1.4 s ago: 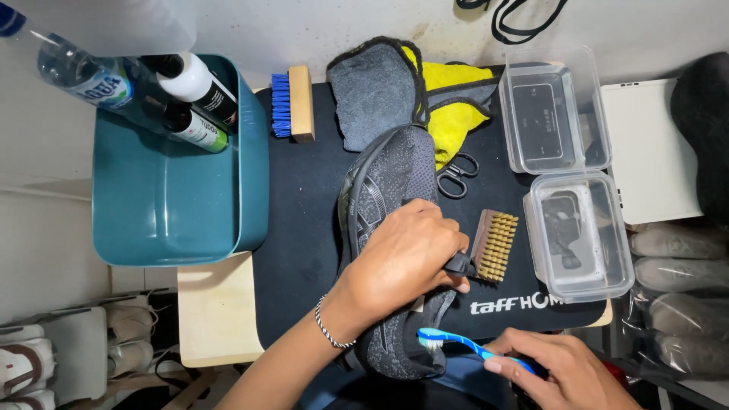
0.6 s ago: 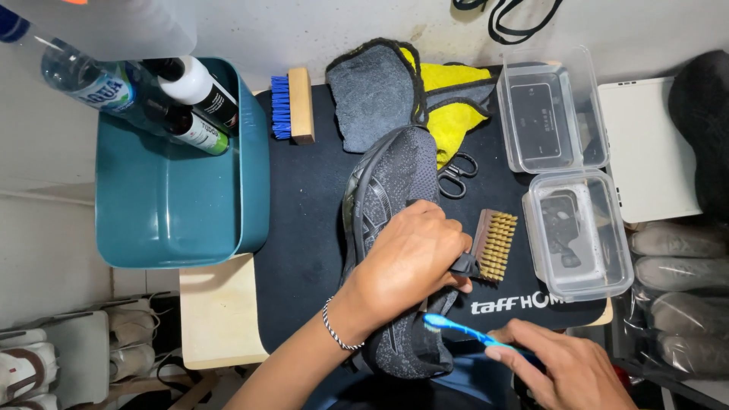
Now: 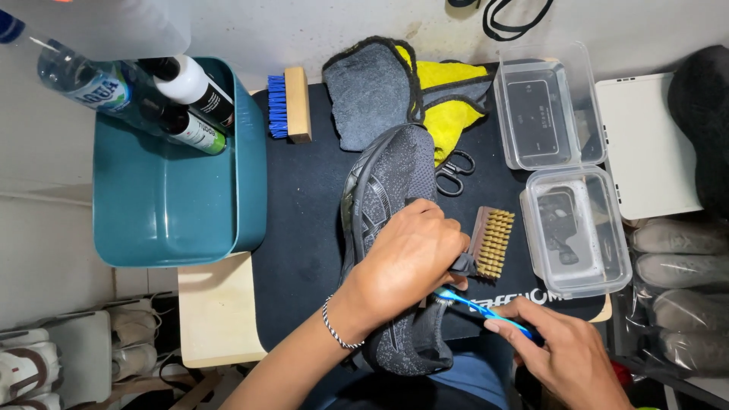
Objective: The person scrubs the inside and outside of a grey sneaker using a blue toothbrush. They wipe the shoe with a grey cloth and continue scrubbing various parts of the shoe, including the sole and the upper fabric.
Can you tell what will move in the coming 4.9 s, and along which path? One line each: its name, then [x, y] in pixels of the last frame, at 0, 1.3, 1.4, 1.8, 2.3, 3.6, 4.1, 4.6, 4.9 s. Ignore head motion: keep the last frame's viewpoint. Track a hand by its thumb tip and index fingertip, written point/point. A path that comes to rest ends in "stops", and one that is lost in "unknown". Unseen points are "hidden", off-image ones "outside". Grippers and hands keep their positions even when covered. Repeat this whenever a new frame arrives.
grey sneaker: [394, 243] [391, 242] [390, 241] [391, 241] [391, 242] [357, 257] stops
blue toothbrush: [486, 312] [484, 373] [479, 373] [479, 346] [479, 345] [431, 253] [366, 323] stops
grey cloth with yellow backing: [372, 92] [372, 92] [372, 92] [372, 92] [372, 92] [372, 92] [372, 92] [366, 89] [395, 82]
left hand: [462, 286]/[441, 266] [463, 285]/[435, 256] [465, 286]/[432, 261] [462, 285]/[432, 261] [464, 284]/[435, 261] [383, 221]/[405, 221] [371, 280]/[370, 248] [356, 280]/[309, 201] [330, 293]/[308, 213]
right hand: [497, 328]/[500, 323] [493, 382]/[491, 392] [490, 384]/[485, 393] [486, 363]/[484, 361] [486, 355]/[485, 363] [431, 269]/[440, 224] [442, 208]/[451, 176] [381, 113]/[420, 89] [419, 80]/[422, 96]

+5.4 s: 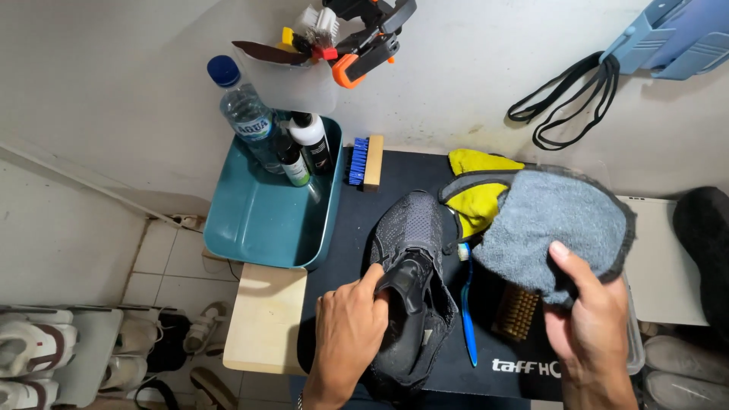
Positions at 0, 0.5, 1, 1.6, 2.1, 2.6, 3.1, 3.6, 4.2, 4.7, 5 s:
grey sneaker: [412, 290] [381, 261] [393, 261] [398, 255] [417, 266] [419, 266] [411, 264] [414, 264] stops
grey cloth with yellow backing: [555, 233] [432, 353] [426, 314] [425, 310] [422, 348] [434, 309] [441, 288] [428, 367] [504, 313] [472, 343] [430, 361]
left hand: [372, 294]/[374, 291] [371, 254]/[371, 261] [408, 269]/[408, 272] [429, 255]/[408, 273] [428, 265]/[413, 277] [433, 275]/[415, 279] [414, 259]/[398, 274] [408, 261]/[392, 278] [433, 274]/[408, 293] [425, 278]/[393, 302] [419, 269]/[387, 292]
right hand: [557, 248]/[571, 216] [462, 384]/[442, 341] [447, 325]/[434, 306] [453, 317]/[426, 298] [446, 357]/[391, 330] [457, 311]/[443, 296] [453, 310]/[451, 279] [428, 371]/[411, 356] [510, 322]/[505, 291] [471, 334]/[473, 320] [432, 363]/[422, 350]

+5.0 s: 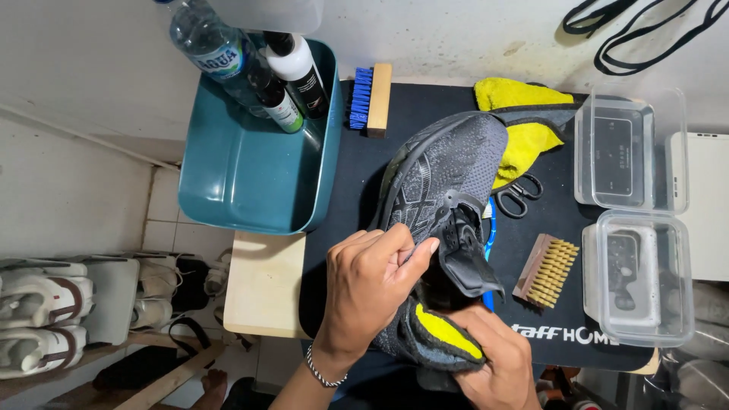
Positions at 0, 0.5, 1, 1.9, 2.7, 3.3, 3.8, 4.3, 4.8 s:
grey sneaker: [435, 233] [413, 223] [411, 233] [407, 238] [428, 277] [444, 251] [420, 236] [398, 211] [387, 202]
blue toothbrush: [487, 253] [487, 253] [487, 253] [487, 253] [487, 253] [487, 253] [487, 253] [507, 260] [521, 291]
grey cloth with yellow backing: [444, 338] [524, 345] [564, 209] [546, 100] stops
left hand: [434, 239]/[394, 269] [412, 225]/[374, 254] [400, 239]/[365, 275] [399, 259]/[368, 293] [434, 321]/[346, 216] [467, 287]/[349, 204] [429, 285]/[332, 217] [405, 259]/[308, 192] [387, 239]/[303, 184]
right hand: [446, 339]/[436, 324] [521, 324]/[507, 321] [584, 223]/[576, 190] [467, 276]/[445, 256] [463, 257]/[449, 260] [508, 222]/[496, 240] [544, 241]/[535, 226] [480, 296]/[496, 268] [519, 326]/[506, 305]

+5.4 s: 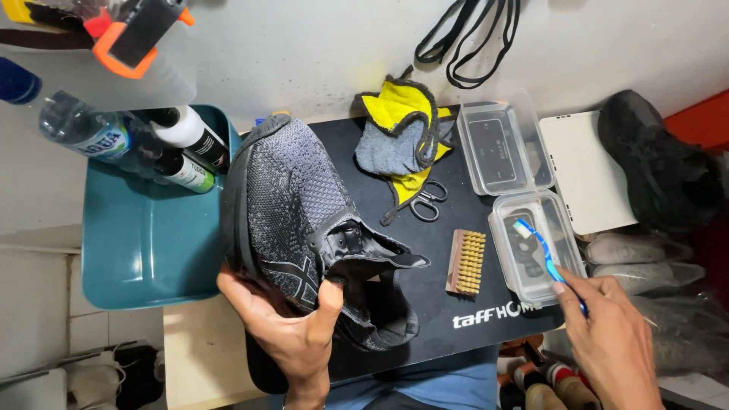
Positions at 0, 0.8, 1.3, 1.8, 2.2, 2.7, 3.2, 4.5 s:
grey sneaker: [316, 236] [320, 235] [323, 234] [319, 232] [332, 233] [342, 230] [362, 221] [406, 250]
blue toothbrush: [550, 265] [559, 262] [579, 278] [586, 282] [492, 337] [446, 317] [444, 325] [430, 354]
left hand: [329, 283]/[251, 258] [333, 282]/[257, 257] [339, 288]/[241, 263] [334, 285]/[242, 257] [344, 288]/[244, 259] [332, 274]/[263, 233] [342, 258]/[294, 207] [380, 287]/[347, 241]
right hand: [563, 290]/[559, 273] [571, 281]/[575, 266] [591, 290]/[594, 278] [590, 295]/[597, 281] [511, 351]/[500, 336] [458, 330]/[456, 322] [455, 338]/[456, 332] [443, 364]/[458, 359]

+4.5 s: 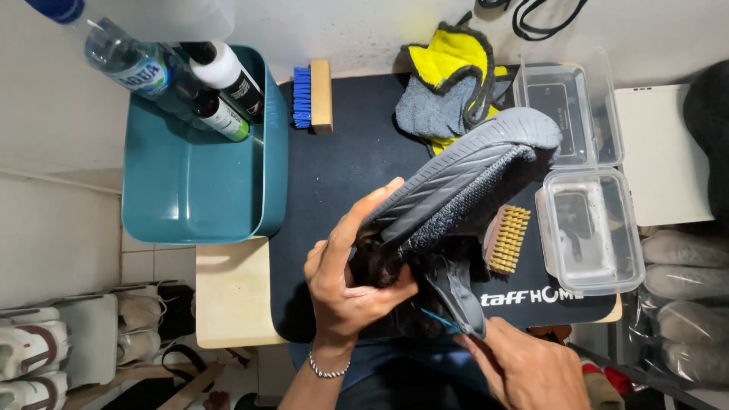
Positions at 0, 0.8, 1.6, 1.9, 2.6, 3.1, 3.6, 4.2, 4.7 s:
grey sneaker: [444, 214] [438, 191] [425, 182] [438, 189] [406, 190] [421, 211] [377, 237] [282, 221] [322, 188]
blue toothbrush: [456, 328] [458, 300] [488, 309] [450, 308] [465, 344] [467, 369] [479, 374] [613, 273] [631, 272]
left hand: [411, 251]/[380, 197] [404, 213]/[383, 139] [392, 205]/[368, 132] [402, 215]/[381, 142] [366, 233]/[322, 169] [379, 256]/[335, 205] [344, 272]/[288, 231] [208, 247]/[218, 201] [324, 229]/[254, 181]
right hand: [467, 340]/[484, 337] [467, 308]/[482, 320] [501, 321]/[527, 335] [462, 325]/[469, 311] [475, 357]/[509, 362] [471, 369]/[510, 393] [481, 380]/[520, 397] [620, 288]/[628, 283] [636, 285]/[636, 281]

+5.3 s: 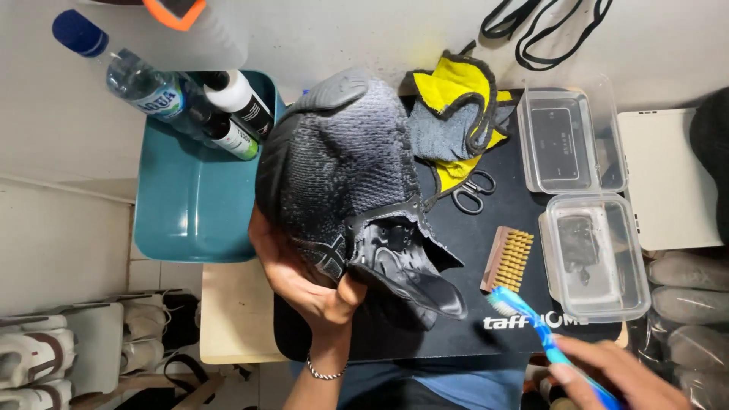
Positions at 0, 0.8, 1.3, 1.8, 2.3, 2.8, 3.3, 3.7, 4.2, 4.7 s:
grey sneaker: [351, 203] [452, 214] [436, 197] [414, 184] [402, 178] [415, 169] [436, 177] [422, 168] [431, 178] [442, 183]
blue toothbrush: [552, 351] [425, 319] [445, 318] [464, 332] [469, 319] [460, 303] [445, 278] [451, 275] [436, 286] [446, 299]
left hand: [357, 286]/[268, 192] [408, 255]/[371, 192] [391, 237]/[359, 167] [368, 221]/[330, 146] [364, 209]/[324, 138] [374, 203]/[340, 128] [396, 206]/[373, 129] [388, 193]/[352, 117] [388, 201]/[358, 126] [397, 208]/[373, 139]
right hand: [549, 370]/[547, 330] [435, 339]/[438, 309] [453, 332]/[446, 312] [480, 345]/[472, 324] [485, 331]/[489, 315] [471, 320]/[474, 296] [453, 290]/[472, 300] [462, 290]/[462, 276] [446, 300]/[461, 298] [450, 310]/[462, 304]

